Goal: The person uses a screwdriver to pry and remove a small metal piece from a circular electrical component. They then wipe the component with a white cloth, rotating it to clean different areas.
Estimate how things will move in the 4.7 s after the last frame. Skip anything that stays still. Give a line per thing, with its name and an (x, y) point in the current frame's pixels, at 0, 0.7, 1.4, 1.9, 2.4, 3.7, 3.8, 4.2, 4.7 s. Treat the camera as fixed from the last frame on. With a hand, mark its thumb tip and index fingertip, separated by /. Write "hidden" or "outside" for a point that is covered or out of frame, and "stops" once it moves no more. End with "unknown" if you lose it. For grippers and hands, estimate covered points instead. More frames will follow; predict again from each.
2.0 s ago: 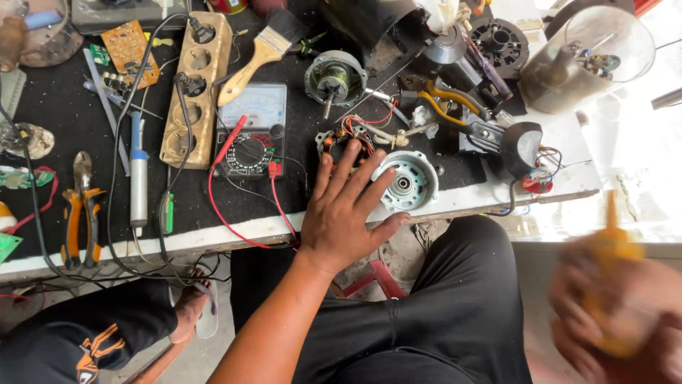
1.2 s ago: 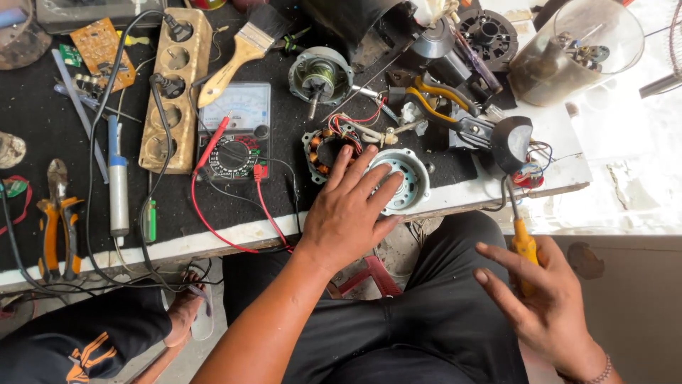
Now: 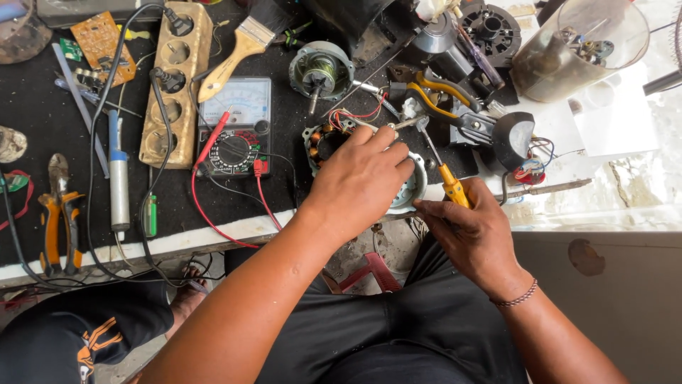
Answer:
yellow-handled screwdriver: (445, 173) (446, 173) (458, 180) (458, 204) (448, 204) (442, 201) stops
left hand: (398, 183)/(403, 170) (390, 176)/(388, 184) (378, 180)/(384, 189) (380, 175)/(389, 188) (387, 176)/(394, 189) stops
right hand: (425, 213)/(422, 208) (427, 212)/(421, 207) (457, 217)/(468, 173) (471, 229)/(463, 193) (460, 223)/(446, 196) (454, 213)/(448, 194) (454, 210)/(446, 194) (448, 207)/(444, 194) (446, 203)/(442, 193)

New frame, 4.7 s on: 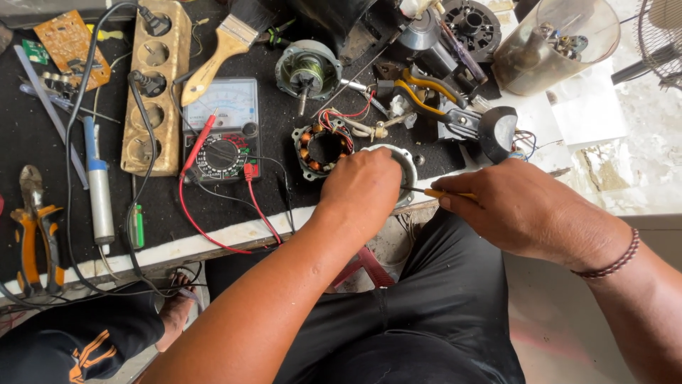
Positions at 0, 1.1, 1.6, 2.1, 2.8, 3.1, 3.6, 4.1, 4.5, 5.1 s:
yellow-handled screwdriver: (433, 193) (418, 189) (412, 183) (417, 181) (418, 189) (419, 188) (435, 178) (453, 166) (468, 156) (428, 170)
right hand: (439, 199)/(433, 190) (439, 201)/(447, 209) (449, 195)/(443, 204) (444, 194)/(439, 197) (447, 206)/(429, 191) (447, 206)/(429, 189) (442, 193)/(443, 208) (434, 176)/(436, 200) (474, 183)/(481, 165) (408, 194)/(427, 178)

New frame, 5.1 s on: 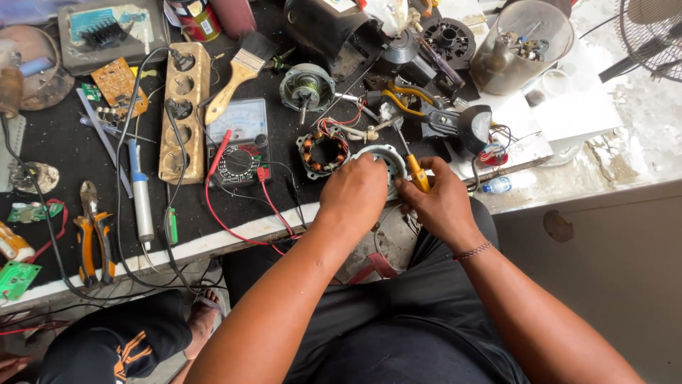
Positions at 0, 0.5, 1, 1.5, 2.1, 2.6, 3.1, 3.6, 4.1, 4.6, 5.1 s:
yellow-handled screwdriver: (413, 163) (423, 154) (400, 154) (408, 154) (419, 156) (419, 157) (424, 155) (441, 196) (425, 199) (421, 199) (419, 199)
round silver motor end cap: (379, 172) (390, 180) (388, 186) (381, 184) stops
left hand: (371, 174)/(373, 181) (374, 175)/(399, 164) (373, 215)/(383, 195) (382, 210)/(376, 211) (380, 181)/(387, 169) (392, 175)/(384, 182) (389, 174)/(378, 185) (372, 181)/(376, 195) stops
right hand: (397, 184)/(414, 171) (411, 182)/(414, 162) (406, 173)/(403, 153) (407, 172)/(407, 148) (411, 178)/(414, 159) (409, 178)/(411, 160) (417, 175)/(421, 158) (456, 215)/(440, 188) (434, 211)/(427, 196) stops

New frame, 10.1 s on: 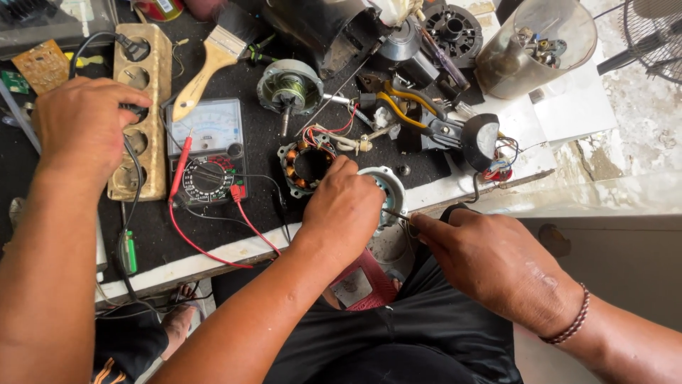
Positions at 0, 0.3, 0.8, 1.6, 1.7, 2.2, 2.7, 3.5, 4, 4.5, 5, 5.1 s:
yellow-handled screwdriver: (408, 219) (407, 217) (414, 224) (417, 222) (415, 221) (411, 221) (408, 219) (400, 208) (390, 203) (398, 211) (428, 203) (415, 202)
left hand: (366, 202)/(369, 209) (367, 201)/(369, 208) (362, 202)/(365, 207) (367, 203)/(367, 212) (367, 203)/(367, 211) (367, 201)/(367, 209) (364, 203)/(366, 211) (364, 202)/(367, 213) (367, 200)/(369, 212) (368, 198)/(368, 207) (378, 205)/(382, 200) (379, 207)/(384, 200)
right hand: (428, 245)/(415, 224) (428, 240)/(422, 230) (430, 246)/(416, 220) (433, 236)/(421, 221) (430, 236)/(418, 220) (431, 240)/(417, 220) (426, 237)/(413, 223) (426, 224)/(428, 231) (424, 211)/(424, 224) (424, 213)/(435, 225) (406, 223)/(428, 201) (395, 224)/(418, 204)

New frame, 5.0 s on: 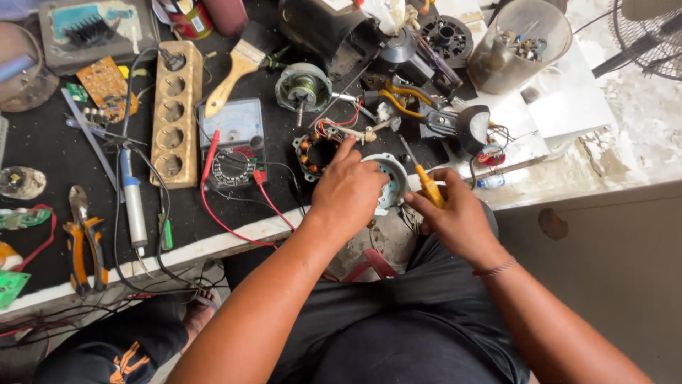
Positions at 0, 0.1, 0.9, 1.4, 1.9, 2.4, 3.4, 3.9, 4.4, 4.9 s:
yellow-handled screwdriver: (424, 179) (413, 179) (403, 147) (420, 156) (442, 164) (460, 194) (436, 200) (429, 201) (427, 201) (422, 200)
left hand: (381, 185)/(383, 180) (382, 187)/(385, 180) (390, 216)/(385, 202) (378, 186)/(383, 178) (380, 174)/(382, 181) (375, 183)/(377, 191) (371, 178)/(379, 183) (371, 174)/(380, 180) (370, 175)/(380, 182) (373, 180)/(382, 184)
right hand: (405, 197)/(425, 179) (396, 198)/(416, 183) (405, 168)/(406, 141) (414, 180)/(427, 154) (440, 181)/(445, 159) (474, 220)/(475, 192) (451, 214)/(444, 199) (442, 211)/(434, 197) (438, 211)/(425, 196) (429, 210)/(423, 200)

